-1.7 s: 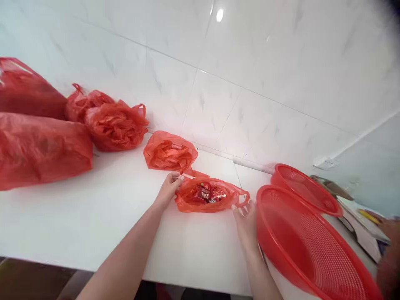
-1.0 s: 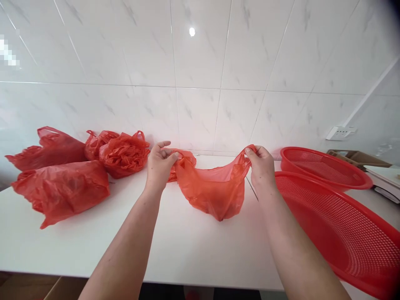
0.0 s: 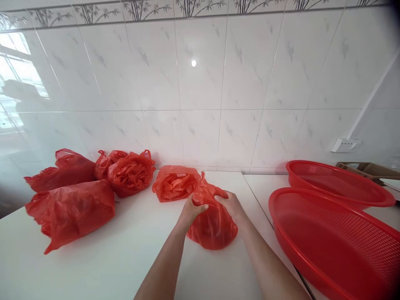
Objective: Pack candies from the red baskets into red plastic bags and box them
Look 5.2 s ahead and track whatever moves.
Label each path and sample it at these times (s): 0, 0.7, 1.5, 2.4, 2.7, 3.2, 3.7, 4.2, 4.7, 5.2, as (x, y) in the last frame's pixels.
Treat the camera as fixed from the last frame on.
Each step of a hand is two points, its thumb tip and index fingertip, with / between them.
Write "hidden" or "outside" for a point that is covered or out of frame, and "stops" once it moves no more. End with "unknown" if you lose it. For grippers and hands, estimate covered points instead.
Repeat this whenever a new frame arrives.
red plastic bag: (211, 220) (214, 224) (217, 228) (217, 229) (219, 232) (220, 229) (217, 221) (217, 222) (220, 223) (219, 224)
left hand: (204, 202)/(199, 193) (200, 200)/(198, 206) (219, 214)/(215, 200) (208, 205)/(210, 203) (212, 209)/(211, 207) (212, 213)/(211, 213) (190, 201)/(191, 201) (196, 204)/(195, 198) (221, 220)/(220, 212) (213, 218)/(216, 217)
right hand: (217, 194)/(216, 188) (221, 197)/(216, 207) (217, 201)/(217, 208) (217, 214)/(213, 204) (222, 209)/(217, 204) (223, 210)/(216, 199) (240, 202)/(242, 200) (243, 196)/(240, 198) (220, 202)/(224, 212) (216, 205)/(223, 213)

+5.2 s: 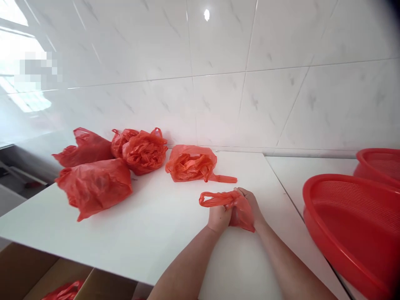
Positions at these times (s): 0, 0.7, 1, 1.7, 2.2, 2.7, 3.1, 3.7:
red plastic bag: (238, 210) (153, 237) outside hidden hidden hidden hidden hidden
red plastic bag: hidden hidden hidden hidden hidden (223, 192) (211, 185) (211, 197)
left hand: (230, 202)/(234, 202) (141, 238)/(142, 245) outside (28, 265)/outside (198, 172)/(195, 160) (213, 200)/(217, 202) (182, 187)/(183, 191) (193, 188)/(193, 190)

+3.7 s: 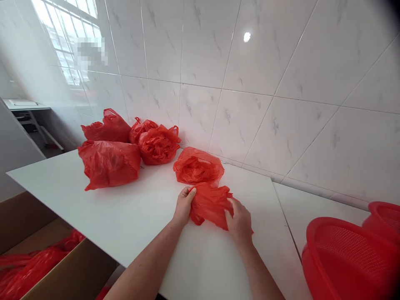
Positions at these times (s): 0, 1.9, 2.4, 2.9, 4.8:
red plastic bag: (211, 205) (232, 227) (236, 237) (236, 232) (238, 239)
left hand: (197, 190)/(196, 193) (240, 264)/(252, 268) (209, 238)/(222, 227) (218, 226)/(230, 231) (203, 226)/(204, 224)

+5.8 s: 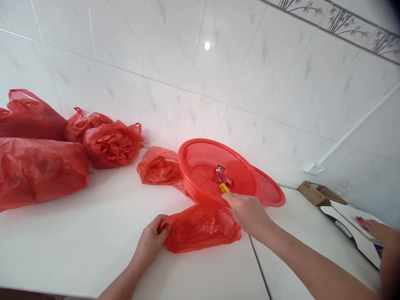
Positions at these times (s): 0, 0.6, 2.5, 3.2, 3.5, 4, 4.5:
red plastic bag: (200, 228) (198, 224) (200, 215) (194, 217) (201, 213) (201, 213) (212, 193)
red plastic basket: (217, 173) (262, 194) (309, 251) stops
handful of red and yellow wrapped candies: (223, 180) (261, 199) (285, 235) (197, 218) (197, 214) (199, 215) hidden
left hand: (169, 226)/(173, 223) (169, 219)/(167, 216) (172, 217)/(167, 211) (171, 218)/(166, 216) (172, 218)/(168, 216) (176, 224)/(170, 215) (176, 172)/(175, 166)
right hand: (236, 205)/(226, 208) (273, 225)/(259, 219) (286, 235)/(278, 227) (203, 216)/(194, 208) (227, 216)/(224, 215) (228, 211)/(239, 199) (246, 190)/(249, 189)

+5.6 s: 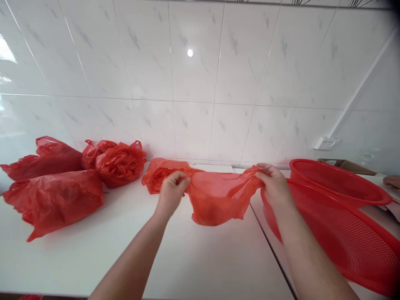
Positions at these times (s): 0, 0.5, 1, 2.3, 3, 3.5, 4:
red plastic bag: (219, 196) (216, 200) (212, 215) (219, 215) (203, 234) (207, 238) (206, 238)
left hand: (191, 179)/(190, 184) (184, 174)/(183, 182) (186, 225)/(179, 198) (205, 219)/(210, 217) (186, 192)/(186, 202) (201, 204)/(197, 192) (201, 204)/(201, 208)
right hand: (255, 173)/(258, 166) (266, 194)/(266, 183) (256, 208)/(254, 197) (247, 185)/(241, 179) (219, 193)/(204, 194) (210, 192)/(209, 200) (216, 199)/(207, 201)

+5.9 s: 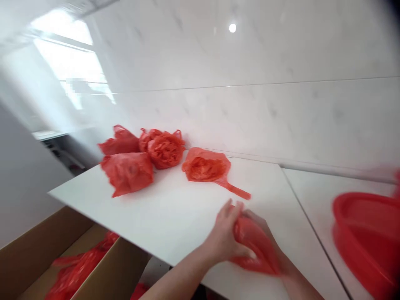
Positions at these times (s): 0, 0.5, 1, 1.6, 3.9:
red plastic bag: (253, 245) (147, 224) hidden hidden hidden
left hand: (252, 258)/(239, 207) (139, 226)/(141, 219) unknown

